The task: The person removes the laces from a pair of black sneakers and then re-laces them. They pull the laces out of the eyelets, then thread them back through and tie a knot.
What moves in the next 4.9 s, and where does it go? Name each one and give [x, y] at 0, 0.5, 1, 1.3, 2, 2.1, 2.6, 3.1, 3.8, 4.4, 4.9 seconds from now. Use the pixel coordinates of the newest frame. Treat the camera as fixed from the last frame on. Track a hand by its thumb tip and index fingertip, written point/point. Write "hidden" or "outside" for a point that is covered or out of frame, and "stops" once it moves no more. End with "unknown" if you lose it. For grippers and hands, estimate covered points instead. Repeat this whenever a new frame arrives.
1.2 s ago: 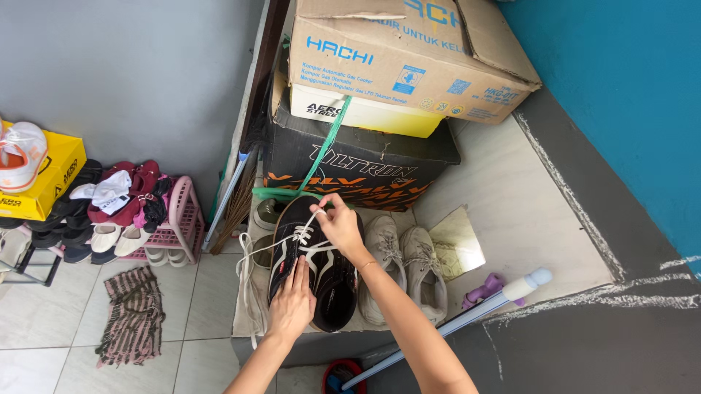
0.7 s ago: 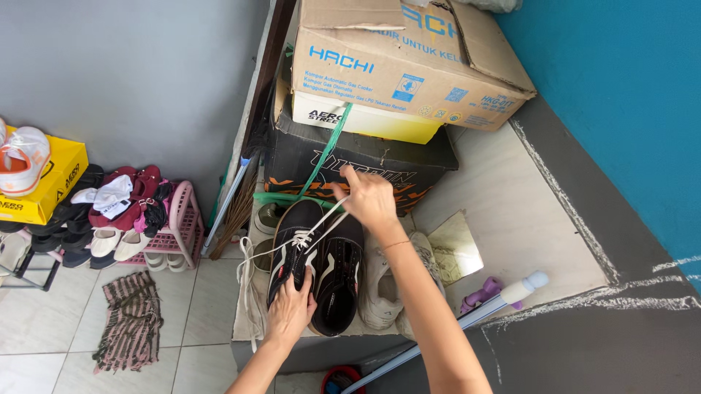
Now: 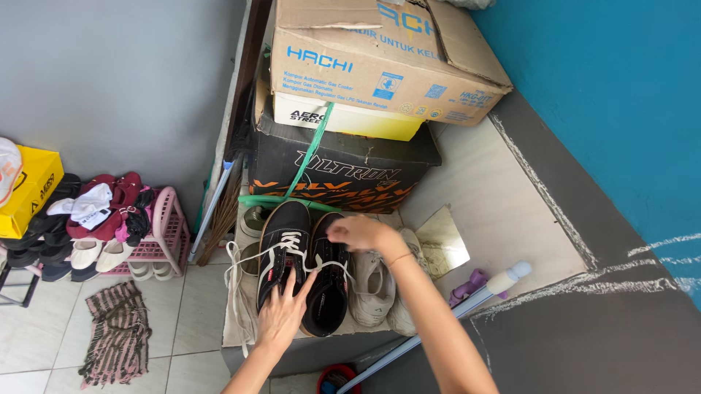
white shoelace: [291, 245] [282, 247] [279, 250] [278, 251] [292, 242] [294, 236] [312, 224] [283, 244] [300, 234] [308, 245] [285, 250]
left hand: [301, 303]/[312, 268] [305, 303]/[301, 272] [305, 298]/[298, 272] [307, 302]/[300, 272] [306, 299]/[301, 268] [306, 297]/[300, 268] stops
right hand: [331, 242]/[332, 237] [299, 249]/[302, 245] [292, 250]/[299, 247] [297, 249]/[301, 246] [326, 207]/[327, 196] [332, 180]/[333, 170] [428, 123]/[433, 125] [293, 249]/[290, 243] [347, 161]/[337, 183] [334, 180]/[324, 180] [295, 262]/[291, 252]

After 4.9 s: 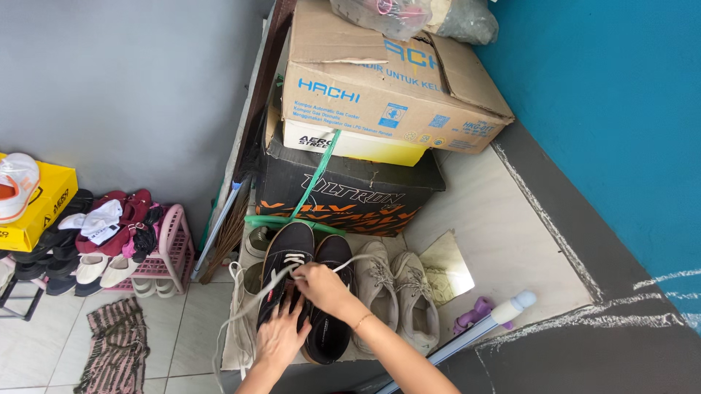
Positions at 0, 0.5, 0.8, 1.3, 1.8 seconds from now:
right hand: [297, 283]/[295, 272] [300, 263]/[306, 263] [297, 267]/[303, 267] [294, 233]/[306, 262] [311, 221]/[306, 208]

